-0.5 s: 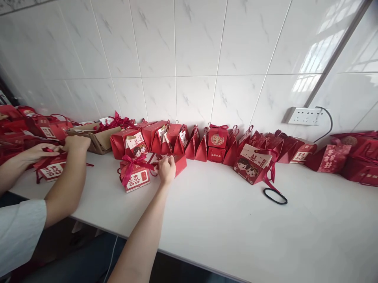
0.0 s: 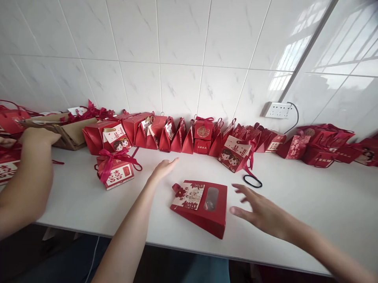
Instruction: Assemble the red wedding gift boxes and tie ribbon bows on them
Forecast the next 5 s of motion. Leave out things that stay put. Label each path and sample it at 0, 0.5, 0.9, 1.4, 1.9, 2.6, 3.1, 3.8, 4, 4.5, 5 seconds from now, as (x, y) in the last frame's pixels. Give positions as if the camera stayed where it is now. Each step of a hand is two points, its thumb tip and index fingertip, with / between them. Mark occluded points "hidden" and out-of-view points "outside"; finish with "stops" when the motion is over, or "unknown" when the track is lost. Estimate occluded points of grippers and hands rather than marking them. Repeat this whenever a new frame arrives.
red gift box with wedding couple card and strap: (201, 205) (207, 194) (207, 171) (221, 180) (230, 186) (222, 174) (218, 176) (222, 177) (221, 177) (221, 174) (224, 178)
left hand: (179, 159)/(173, 168) (192, 171)/(185, 180) (197, 159)/(198, 158) (210, 173)/(210, 170) (225, 180)/(224, 174) (220, 163)/(218, 160) (218, 167)/(218, 166) (222, 169)/(218, 169) (222, 169)/(218, 170) (215, 162)/(218, 167) (216, 165)/(216, 160)
right hand: (234, 209)/(232, 193) (212, 181)/(218, 183) (218, 172)/(221, 181) (231, 173)/(237, 164) (239, 168)/(239, 177) (225, 152)/(222, 154) (222, 154)/(219, 158) (227, 154)/(221, 160) (226, 153)/(221, 162) (227, 150)/(221, 158) (231, 157)/(220, 160)

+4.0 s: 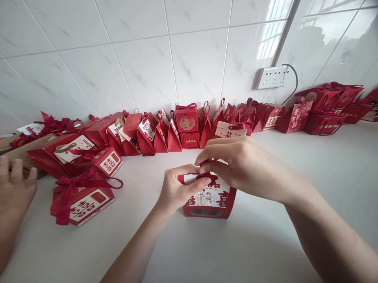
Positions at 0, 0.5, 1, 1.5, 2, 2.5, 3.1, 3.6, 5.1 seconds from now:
red gift box with wedding couple card and strap: (209, 196) (207, 193) (212, 198) (211, 196) (199, 193) (206, 205) (205, 204) (206, 204) (210, 199)
left hand: (211, 178)/(207, 179) (198, 174)/(205, 176) (202, 174)/(201, 165) (206, 173)/(204, 174) (183, 161)/(182, 177) (181, 160)/(178, 177) (182, 160)/(170, 181) (183, 160)/(174, 181) (201, 176)/(202, 178)
right hand: (210, 159)/(205, 173) (212, 152)/(205, 166) (218, 163)/(203, 172) (218, 155)/(203, 164) (198, 166)/(200, 159) (191, 163)/(199, 167) (196, 162)/(206, 172) (200, 162)/(205, 169) (211, 174)/(222, 182)

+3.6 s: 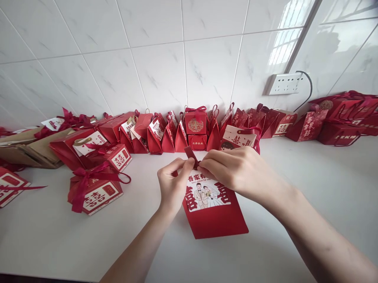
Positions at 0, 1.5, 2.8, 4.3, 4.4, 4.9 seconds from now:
left hand: (192, 159)/(182, 179) (210, 176)/(210, 178) (211, 176)/(211, 178) (196, 164)/(196, 174) stops
right hand: (209, 162)/(213, 170) (220, 175)/(230, 183) (219, 168)/(224, 174) (212, 164)/(221, 175) stops

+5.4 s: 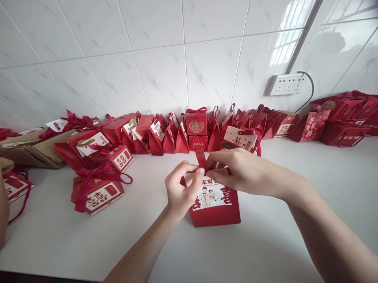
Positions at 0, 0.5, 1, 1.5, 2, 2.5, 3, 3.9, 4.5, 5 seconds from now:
left hand: (202, 169)/(199, 179) (207, 179)/(206, 171) (209, 176)/(207, 171) (212, 181)/(209, 181) (211, 177)/(207, 180) (212, 179)/(209, 181) (213, 178)/(209, 180) (220, 181)/(216, 184) (216, 179)/(217, 182) (213, 179)/(216, 182)
right hand: (212, 172)/(215, 178) (216, 174)/(221, 180) (218, 175)/(223, 180) (217, 176)/(231, 184) (223, 179)/(232, 182) (226, 176)/(237, 184) (223, 168)/(235, 179) (221, 170)/(235, 180) (230, 178)/(233, 181) (232, 177)/(236, 182)

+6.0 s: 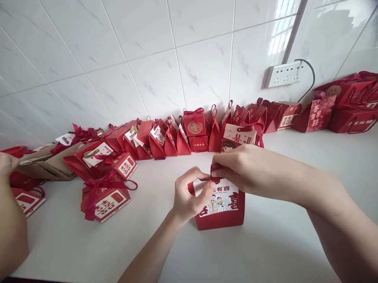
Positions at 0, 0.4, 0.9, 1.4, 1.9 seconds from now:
red gift box with wedding couple card and strap: (219, 204) (230, 206) (252, 194) (243, 188) (234, 182)
left hand: (214, 181)/(214, 184) (213, 178)/(212, 180) (230, 202)/(228, 172) (222, 191)/(222, 176) (184, 169)/(204, 166)
right hand: (225, 169)/(233, 179) (225, 155)/(242, 169) (236, 125)/(247, 141) (230, 128)/(235, 138) (238, 123)/(249, 131)

